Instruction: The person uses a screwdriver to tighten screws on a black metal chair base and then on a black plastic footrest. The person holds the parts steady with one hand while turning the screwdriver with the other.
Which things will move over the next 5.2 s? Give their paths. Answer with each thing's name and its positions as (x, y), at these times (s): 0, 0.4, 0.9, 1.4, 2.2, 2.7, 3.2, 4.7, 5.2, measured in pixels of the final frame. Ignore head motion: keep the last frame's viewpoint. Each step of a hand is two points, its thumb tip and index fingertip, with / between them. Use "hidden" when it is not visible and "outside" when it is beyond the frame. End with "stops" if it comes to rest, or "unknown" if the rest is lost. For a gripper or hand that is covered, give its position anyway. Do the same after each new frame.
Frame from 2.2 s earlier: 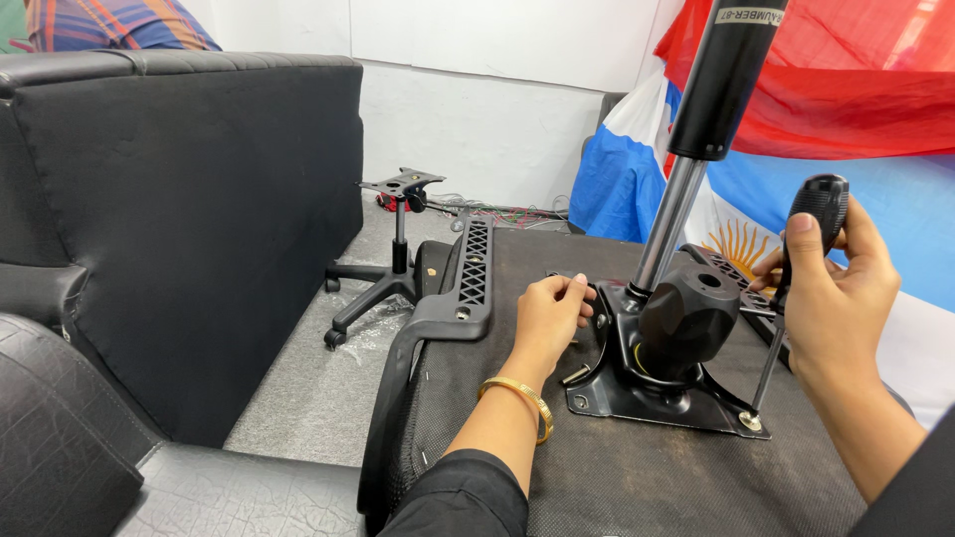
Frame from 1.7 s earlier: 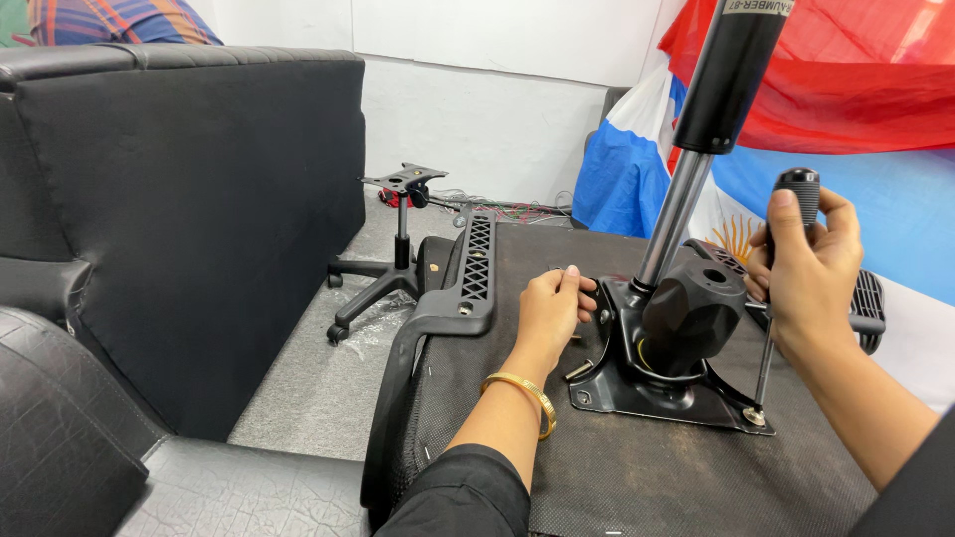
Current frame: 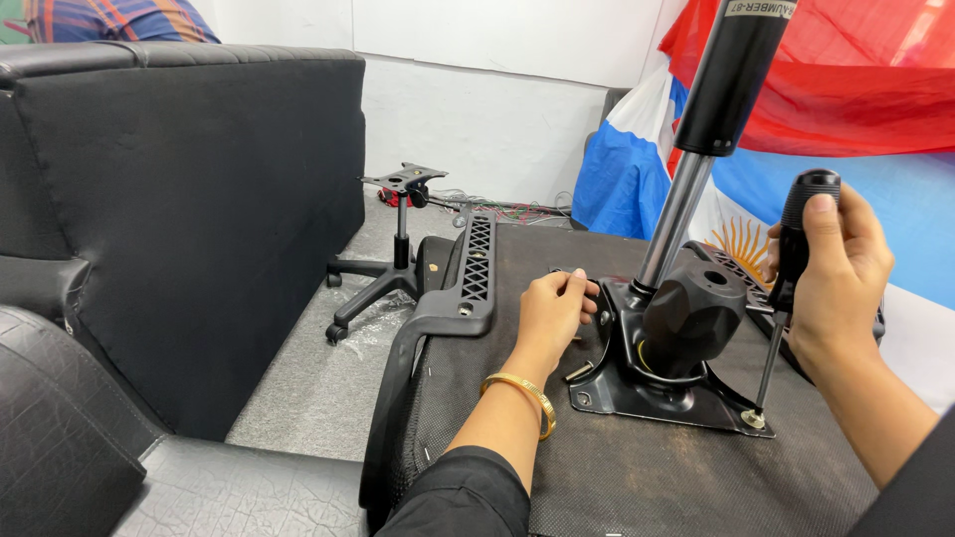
black-handled screwdriver: (788, 277) (786, 281) (793, 279) (798, 280) (795, 279) (794, 279) (801, 279) (800, 280) (809, 282)
right hand: (819, 201)/(810, 193) (787, 207)/(827, 176) (808, 199)/(832, 173) (829, 193)/(844, 172) (806, 198)/(835, 176) (815, 193)/(825, 173) (846, 186)/(843, 167) (807, 191)/(840, 167) (824, 191)/(854, 171)

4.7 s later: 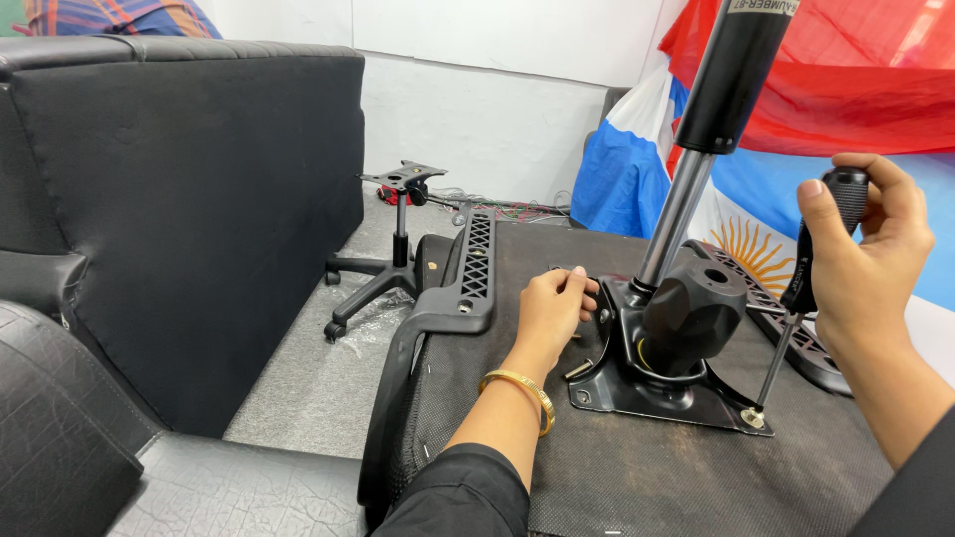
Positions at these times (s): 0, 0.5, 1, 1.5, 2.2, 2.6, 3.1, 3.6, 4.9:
black-handled screwdriver: (801, 277) (810, 280) (815, 280) (814, 280) (813, 279) (821, 279) (812, 278) stops
right hand: (809, 188)/(842, 164) (826, 188)/(856, 169) (859, 185)/(879, 162) (851, 189)/(872, 165) (833, 193)/(861, 176) (868, 185)/(886, 164) (837, 186)/(863, 169) (831, 180)/(854, 171) (859, 173)/(863, 156)

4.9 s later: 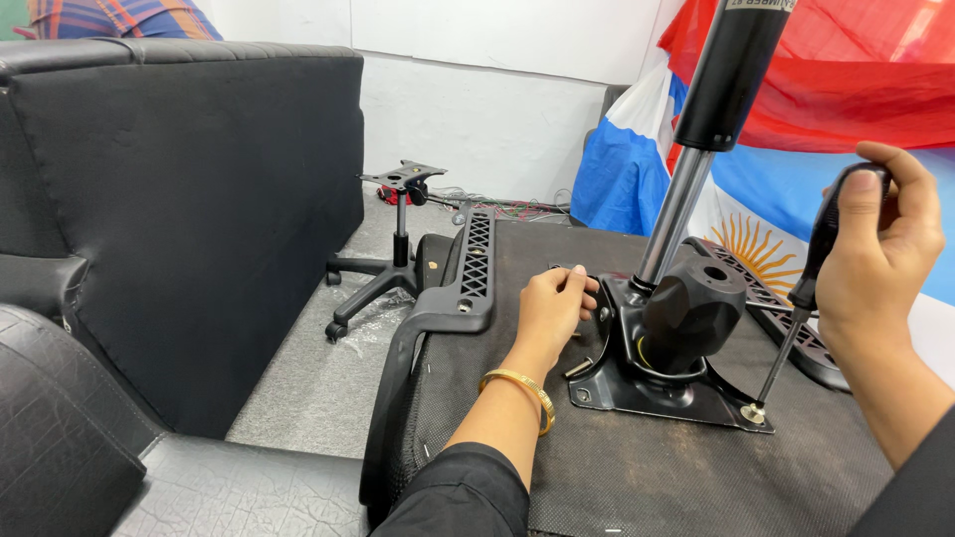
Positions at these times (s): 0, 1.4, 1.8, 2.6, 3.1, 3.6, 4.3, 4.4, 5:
right hand: (858, 167)/(862, 150) (853, 178)/(847, 157) (855, 177)/(860, 165) (885, 190)/(898, 160) (891, 194)/(900, 175) (871, 176)/(904, 170) (849, 183)/(872, 159) (847, 177)/(867, 156) (854, 176)/(845, 158)

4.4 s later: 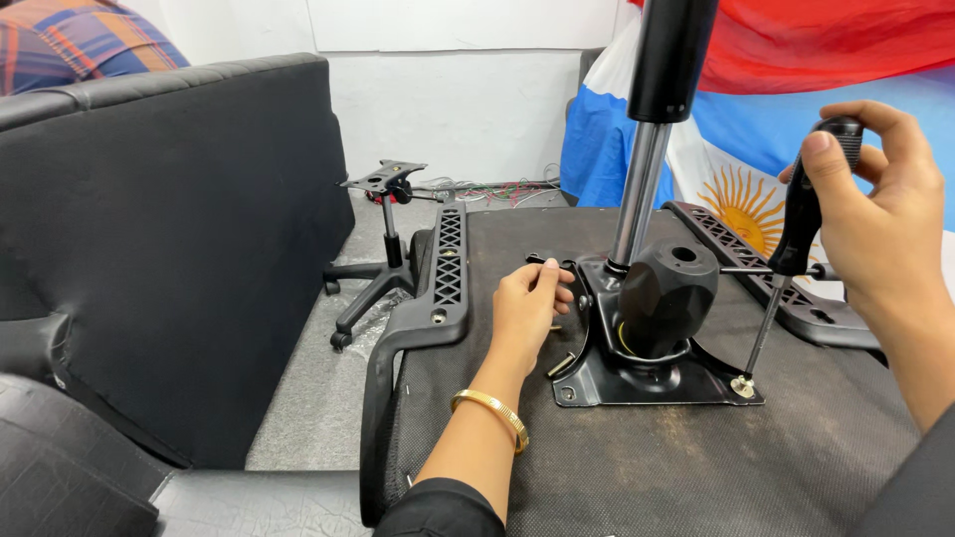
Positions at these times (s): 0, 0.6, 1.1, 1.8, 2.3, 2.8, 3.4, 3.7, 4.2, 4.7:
black-handled screwdriver: (797, 239) (782, 243) (793, 243) (755, 246) (725, 249) (725, 252) (773, 239) (773, 239) (763, 243) (772, 241)
left hand: (554, 261)/(571, 280) (555, 261)/(571, 281) (546, 254)/(565, 272) (515, 253)/(535, 271) stops
right hand: (812, 139)/(832, 114) (819, 138)/(809, 118) (830, 140)/(832, 113) (743, 146)/(767, 120) (685, 160)/(706, 131) (699, 155)/(705, 130) (797, 132)/(803, 115) (785, 124)/(805, 118) (776, 135)/(803, 111) (809, 132)/(815, 110)

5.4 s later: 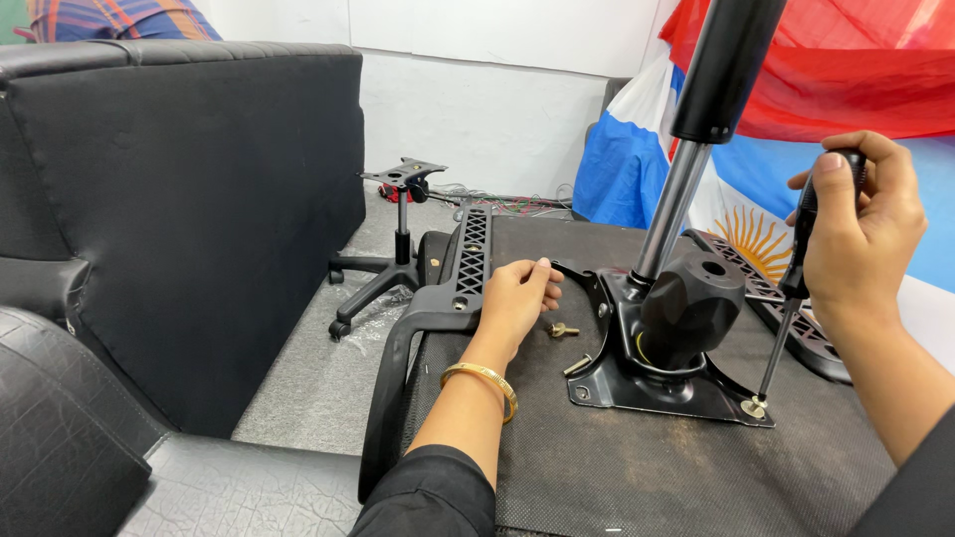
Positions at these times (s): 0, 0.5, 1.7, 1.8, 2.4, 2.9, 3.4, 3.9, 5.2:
black-handled screwdriver: (798, 267) (800, 265) (810, 267) (806, 267) (812, 269) (813, 269) stops
right hand: (823, 157)/(832, 149) (820, 155)/(833, 149) (834, 166)/(856, 164) (847, 163)/(849, 161) (848, 154)/(860, 163) (845, 149)/(860, 164) (869, 156)/(862, 169) (886, 147)/(874, 158) (869, 152)/(875, 156)

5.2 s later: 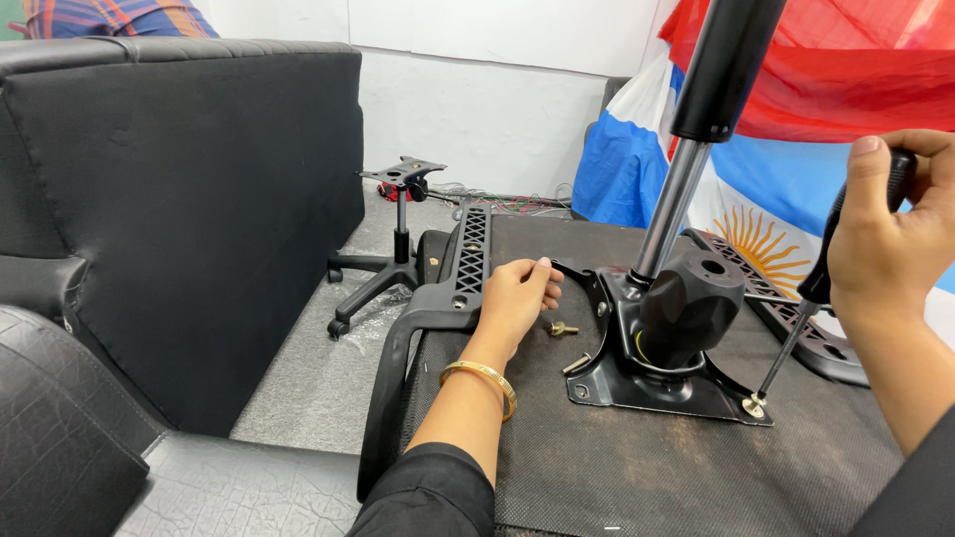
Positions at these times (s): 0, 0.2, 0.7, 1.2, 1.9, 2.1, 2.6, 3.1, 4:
right hand: (871, 152)/(878, 157) (888, 153)/(886, 157) (875, 155)/(882, 161) (865, 164)/(880, 165) (854, 151)/(866, 159) (887, 150)/(880, 158) (899, 152)/(866, 159) (882, 155)/(865, 156) (859, 147)/(865, 134)

